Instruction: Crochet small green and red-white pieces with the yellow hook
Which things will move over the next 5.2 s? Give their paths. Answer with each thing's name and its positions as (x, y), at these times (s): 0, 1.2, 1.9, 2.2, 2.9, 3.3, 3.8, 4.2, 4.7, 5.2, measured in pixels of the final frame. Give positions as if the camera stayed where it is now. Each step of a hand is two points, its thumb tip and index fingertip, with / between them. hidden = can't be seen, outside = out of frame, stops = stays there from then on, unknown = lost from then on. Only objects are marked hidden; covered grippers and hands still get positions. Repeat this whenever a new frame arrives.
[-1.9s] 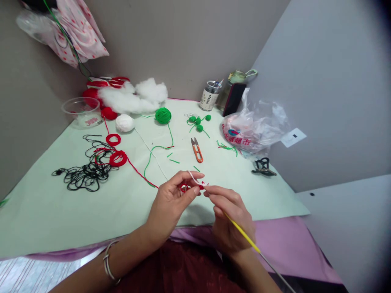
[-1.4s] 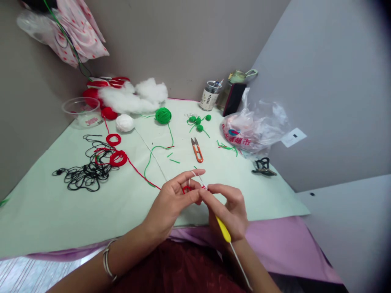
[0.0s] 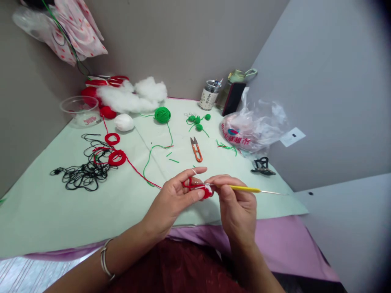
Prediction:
yellow crochet hook: (244, 189) (243, 180) (245, 180) (257, 198) (251, 230) (247, 244) (243, 244) (246, 218) (226, 224) (243, 196)
red-white crochet piece: (206, 191) (202, 195) (205, 193) (203, 191) (200, 192) (202, 189) (203, 187) (201, 192) (199, 185) (205, 192)
left hand: (210, 188)/(207, 168) (211, 191)/(213, 176) (211, 188)/(208, 174) (209, 188)/(206, 172) (203, 179)/(204, 167) (207, 188)/(204, 174) (207, 188)/(203, 171) (203, 188)/(207, 173) (208, 185)/(205, 168) (213, 192)/(209, 174)
right hand: (221, 184)/(212, 183) (234, 178)/(225, 185) (234, 179)/(224, 185) (230, 193)/(218, 193) (219, 208)/(208, 200) (213, 209)/(204, 202) (211, 208)/(206, 199) (215, 200)/(206, 191) (206, 196)/(199, 188) (215, 188)/(207, 189)

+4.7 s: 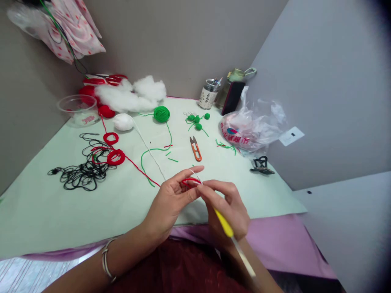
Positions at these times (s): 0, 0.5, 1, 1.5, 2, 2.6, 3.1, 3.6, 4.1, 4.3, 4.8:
yellow crochet hook: (225, 224) (242, 195) (242, 180) (261, 188) (266, 189) (253, 207) (252, 177) (269, 205) (224, 230) (255, 212) (223, 218)
red-white crochet piece: (198, 185) (204, 191) (202, 193) (229, 185) (230, 188) (213, 181) (211, 187) (205, 187) (206, 186) (202, 182) (202, 182)
left hand: (207, 185)/(205, 168) (212, 192)/(209, 173) (208, 191)/(212, 174) (239, 189)/(231, 158) (233, 179)/(227, 162) (220, 184)/(217, 166) (212, 181)/(212, 166) (208, 181)/(209, 170) (214, 187)/(210, 166) (210, 178)/(210, 167) (212, 179)/(210, 166)
right hand: (205, 195)/(198, 188) (214, 188)/(206, 188) (231, 178)/(222, 183) (238, 181)/(234, 179) (233, 180)/(236, 182) (217, 183)/(218, 182) (232, 175)/(226, 174) (231, 193)/(223, 189) (210, 196)/(203, 187) (222, 192)/(214, 186) (207, 189)/(201, 182)

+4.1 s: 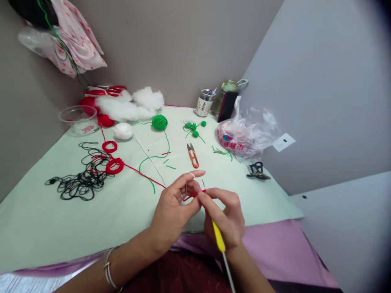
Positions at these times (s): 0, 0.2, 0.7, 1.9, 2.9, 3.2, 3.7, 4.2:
yellow crochet hook: (219, 237) (247, 218) (218, 225) (241, 224) (244, 193) (229, 218) (230, 191) (185, 149)
red-white crochet piece: (201, 193) (198, 189) (197, 189) (199, 193) (199, 195) (199, 191) (197, 194) (165, 152)
left hand: (209, 194)/(205, 173) (204, 185)/(205, 174) (206, 186)/(205, 173) (203, 192)/(204, 178) (202, 190)/(202, 172) (206, 189)/(203, 171) (204, 192)/(200, 177) (171, 146)/(166, 151)
right hand: (206, 203)/(198, 195) (217, 199)/(208, 193) (203, 196)/(196, 189) (214, 204)/(202, 198) (222, 188)/(214, 191) (204, 196)/(198, 189) (206, 186)/(201, 185) (179, 151)/(174, 144)

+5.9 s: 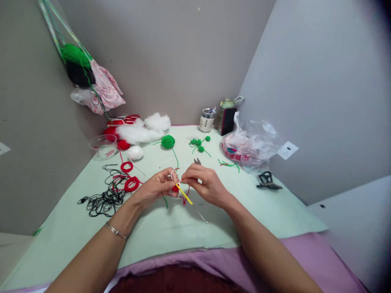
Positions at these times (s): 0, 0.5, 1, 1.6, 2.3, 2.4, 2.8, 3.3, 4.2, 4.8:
yellow crochet hook: (185, 195) (176, 197) (161, 205) (165, 209) (167, 209) (167, 209) (168, 207) (170, 214) (174, 209) (183, 207)
red-white crochet piece: (175, 189) (166, 186) (159, 185) (161, 187) (162, 189) (161, 189) (159, 189) (162, 193) (163, 192) (169, 195)
orange thread snips: (198, 163) (198, 166) (177, 185) (176, 185) (175, 187) (175, 187) (174, 184) (175, 189) (174, 188) (184, 176)
left hand: (179, 182)/(174, 183) (168, 183)/(163, 182) (158, 187)/(152, 185) (161, 189)/(155, 186) (161, 190)/(157, 185) (161, 190)/(156, 185) (160, 189)/(155, 185) (162, 195)/(158, 189) (163, 193)/(159, 187) (171, 191)/(168, 189)
right hand: (184, 178)/(180, 184) (196, 173)/(198, 171) (182, 178)/(179, 190) (179, 179)/(177, 193) (176, 182)/(175, 194) (176, 181)/(177, 193) (179, 180)/(178, 191) (177, 183)/(176, 197) (175, 182)/(177, 194) (178, 203)/(171, 186)

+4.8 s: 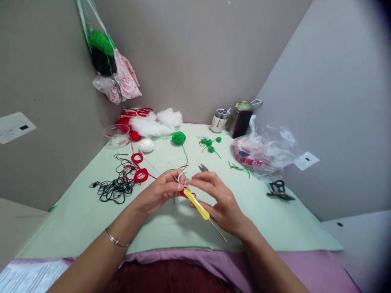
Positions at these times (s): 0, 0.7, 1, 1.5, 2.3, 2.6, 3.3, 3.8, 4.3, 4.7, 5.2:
yellow crochet hook: (197, 205) (223, 202) (220, 205) (231, 201) (244, 228) (219, 248) (246, 205) (239, 194) (220, 243) (235, 212) (234, 203)
red-white crochet piece: (183, 191) (200, 200) (197, 198) (198, 201) (194, 202) (198, 203) (192, 197) (199, 202) stops
left hand: (186, 187)/(181, 186) (202, 196)/(197, 180) (203, 197)/(199, 184) (201, 199)/(194, 178) (199, 197)/(192, 179) (200, 199)/(200, 184) (198, 193)/(199, 184) (202, 199)/(203, 189) (202, 201)/(199, 182) (203, 200)/(203, 184) (201, 197)/(201, 185)
right hand: (191, 200)/(186, 183) (199, 194)/(201, 193) (200, 194)/(196, 190) (208, 195)/(200, 193) (214, 212)/(201, 209) (206, 213)/(193, 207) (218, 198)/(209, 198) (223, 193)/(213, 198) (204, 213)/(193, 207) (211, 201)/(201, 200) (214, 197)/(204, 199)

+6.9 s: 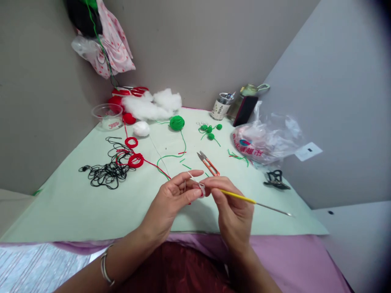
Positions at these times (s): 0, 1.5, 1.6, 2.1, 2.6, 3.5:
yellow crochet hook: (239, 197) (243, 204) (223, 224) (244, 187) (226, 231) (245, 194)
right hand: (214, 187)/(207, 187) (211, 193)/(202, 187) (207, 196)/(198, 190) (221, 184)/(211, 186) (208, 202)/(198, 193) (218, 187)/(209, 186)

